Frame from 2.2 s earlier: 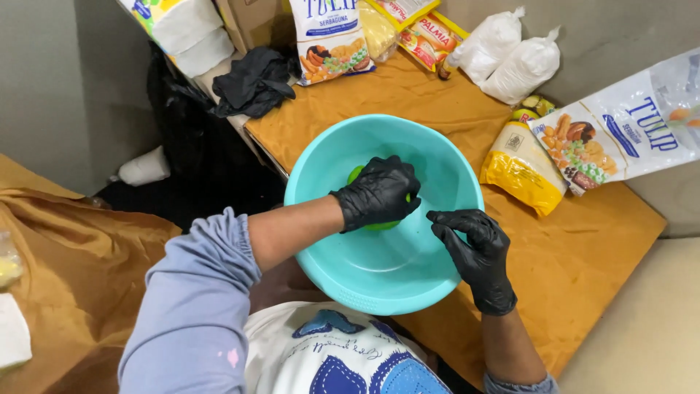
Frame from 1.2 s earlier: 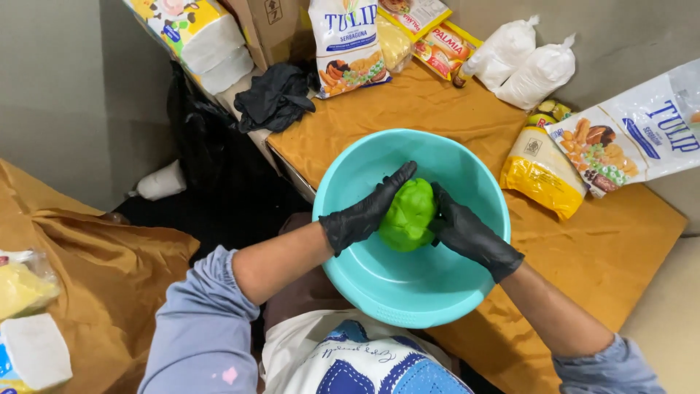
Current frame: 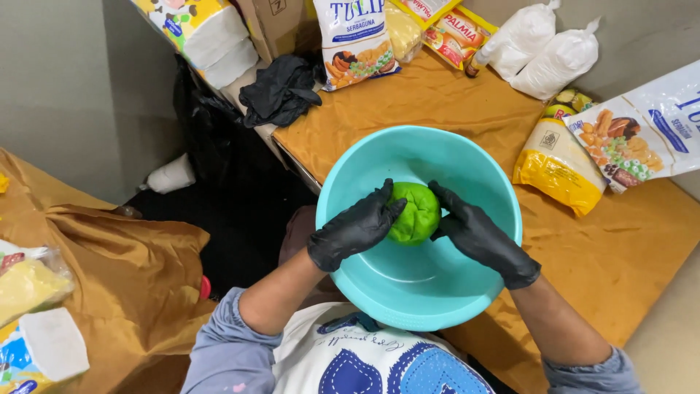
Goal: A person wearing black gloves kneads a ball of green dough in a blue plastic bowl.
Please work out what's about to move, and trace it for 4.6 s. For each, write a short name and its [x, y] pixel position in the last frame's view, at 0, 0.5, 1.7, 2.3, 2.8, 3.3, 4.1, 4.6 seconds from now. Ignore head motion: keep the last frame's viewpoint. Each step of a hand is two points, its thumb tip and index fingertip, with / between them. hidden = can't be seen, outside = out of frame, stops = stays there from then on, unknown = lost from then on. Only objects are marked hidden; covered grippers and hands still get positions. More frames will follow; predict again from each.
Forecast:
green dough ball: [412, 212] [410, 203] [408, 204] [408, 209] [416, 198] [412, 212] [415, 204] [414, 229]
left hand: [405, 200]/[389, 179] [383, 181]/[384, 172] [395, 196]/[401, 179] [405, 208]/[377, 189] [391, 197]/[395, 190] [400, 203]/[399, 199] [398, 177]/[394, 189] [407, 193]/[396, 226]
right hand: [446, 217]/[431, 183] [468, 193]/[455, 190] [449, 213]/[439, 211] [443, 226]/[428, 192] [458, 208]/[444, 210] [461, 210]/[445, 183] [460, 210]/[437, 197] [447, 218]/[429, 199]

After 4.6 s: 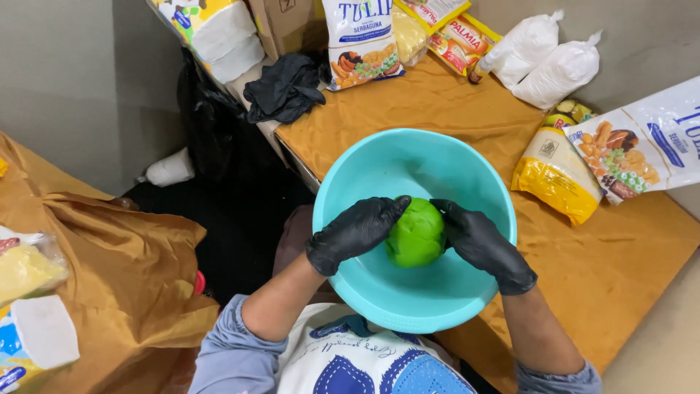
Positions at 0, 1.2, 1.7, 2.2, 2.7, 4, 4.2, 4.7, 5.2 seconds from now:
green dough ball: [415, 231] [411, 207] [416, 214] [412, 235] [408, 197] [417, 216] [414, 229] [415, 231] [409, 196]
left hand: [410, 193]/[397, 226] [423, 177]/[397, 183] [391, 188]/[391, 186] [410, 221]/[396, 236] [401, 205]/[392, 204] [394, 189]/[392, 187] [408, 212]/[410, 215] [409, 189]/[412, 195] [413, 186]/[382, 177]
right hand: [447, 221]/[430, 201] [447, 222]/[436, 184] [465, 202]/[458, 202] [446, 245]/[429, 200] [459, 212]/[444, 194] [467, 205]/[452, 200] [451, 223]/[438, 220] [465, 218]/[458, 175] [450, 219]/[446, 178]

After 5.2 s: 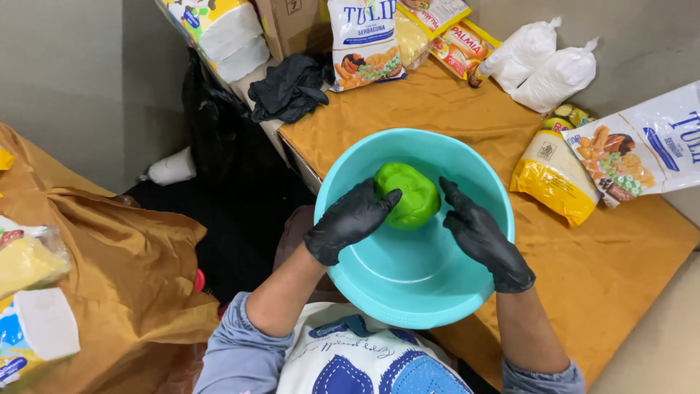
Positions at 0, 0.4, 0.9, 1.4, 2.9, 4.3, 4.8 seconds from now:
green dough ball: [407, 196] [413, 231] [402, 224] [415, 206] [433, 192] [419, 209] [416, 214]
left hand: [411, 185]/[380, 177] [415, 180]/[400, 179] [411, 185]/[380, 188] [408, 184]/[406, 184] [403, 178]/[410, 174] [412, 219]/[410, 208] [406, 207]/[405, 190]
right hand: [447, 219]/[443, 179] [453, 220]/[440, 219] [443, 215]/[441, 176] [442, 218]/[442, 187] [465, 209]/[470, 183] [455, 218]/[449, 200] [447, 225]/[434, 196]

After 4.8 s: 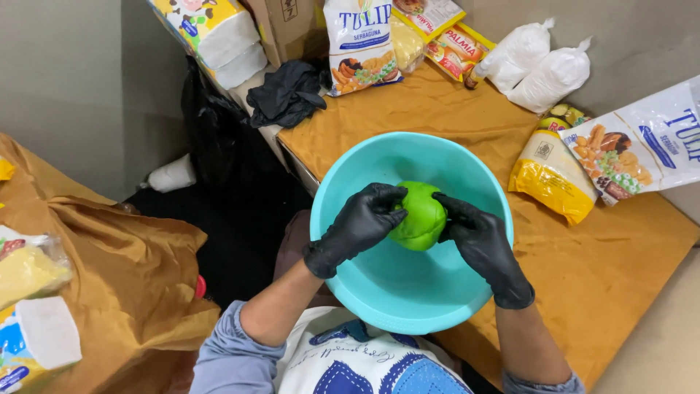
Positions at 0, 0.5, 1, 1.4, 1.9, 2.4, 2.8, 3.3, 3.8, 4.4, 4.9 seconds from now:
green dough ball: [417, 214] [412, 197] [414, 203] [430, 191] [420, 215] [418, 236] [424, 209] [426, 209] [425, 219] [428, 208] [426, 206]
left hand: [407, 207]/[406, 191] [417, 195]/[405, 181] [411, 196]/[403, 180] [399, 178]/[412, 181] [421, 212]/[423, 213] [408, 217]/[403, 214] [406, 198]/[406, 184] [405, 202]/[407, 194] [404, 209]/[398, 199] [401, 211]/[412, 182] [440, 185]/[420, 189]
right hand: [448, 225]/[435, 196] [444, 221]/[435, 189] [440, 218]/[437, 180] [456, 210]/[465, 185] [454, 210]/[440, 214] [457, 235]/[436, 188] [461, 216]/[449, 190] [452, 230]/[426, 222] [466, 216]/[455, 199] [463, 224]/[461, 185] [460, 230]/[454, 190]

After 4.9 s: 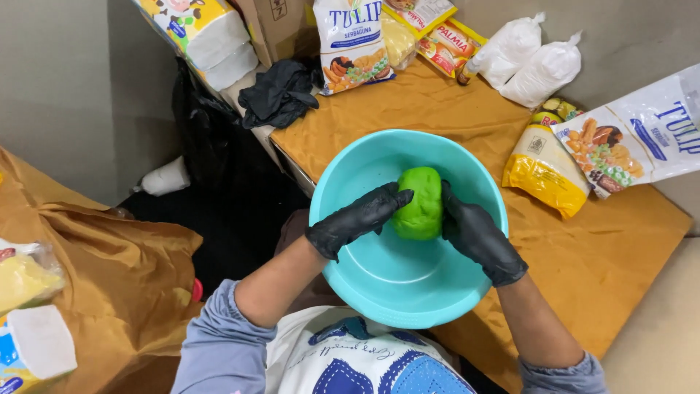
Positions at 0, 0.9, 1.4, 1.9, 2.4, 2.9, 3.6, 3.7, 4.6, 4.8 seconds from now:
green dough ball: [418, 204] [414, 212] [413, 233] [429, 206] [412, 209] [415, 232] [411, 219] [411, 220] [426, 190] [416, 200]
left hand: [430, 183]/[411, 187] [398, 206]/[405, 199] [402, 224]/[400, 224] [411, 189]/[413, 188] [402, 193]/[406, 187] [393, 214]/[384, 225] [400, 203]/[393, 195] [403, 223]/[399, 201] [416, 189]/[408, 184] [402, 213]/[396, 211]
right hand: [452, 226]/[445, 186] [451, 218]/[431, 215] [449, 222]/[436, 221] [462, 206]/[466, 181] [448, 216]/[425, 205] [455, 224]/[439, 186] [443, 207]/[435, 200] [440, 222]/[416, 213] [463, 211]/[458, 196] [451, 212]/[441, 211]

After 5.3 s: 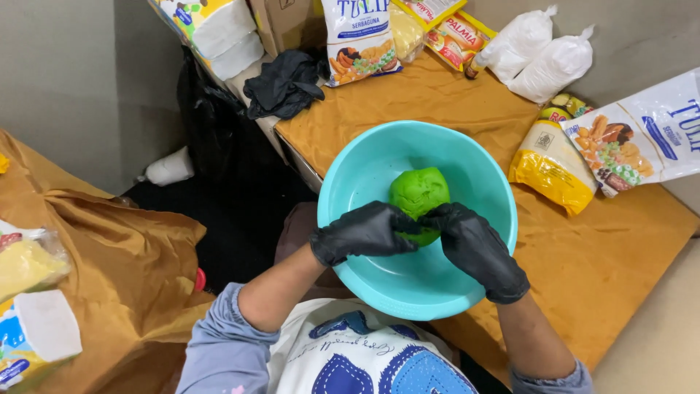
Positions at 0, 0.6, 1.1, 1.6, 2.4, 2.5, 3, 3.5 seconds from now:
green dough ball: [419, 204] [436, 201] [417, 209] [406, 199] [408, 204] [411, 204] [408, 208] [426, 182]
left hand: [419, 243]/[421, 232] [412, 181]/[424, 174] [429, 180]/[412, 198] [373, 150]/[410, 176] [407, 168]/[419, 163] [403, 155]/[418, 159] [398, 168]/[381, 172] [399, 177]/[405, 176]
right hand: [443, 226]/[427, 219] [461, 200]/[455, 169] [446, 217]/[431, 195] [459, 194]/[449, 181] [434, 223]/[437, 191] [438, 216]/[439, 187] [446, 211]/[439, 172] [460, 202]/[462, 175]

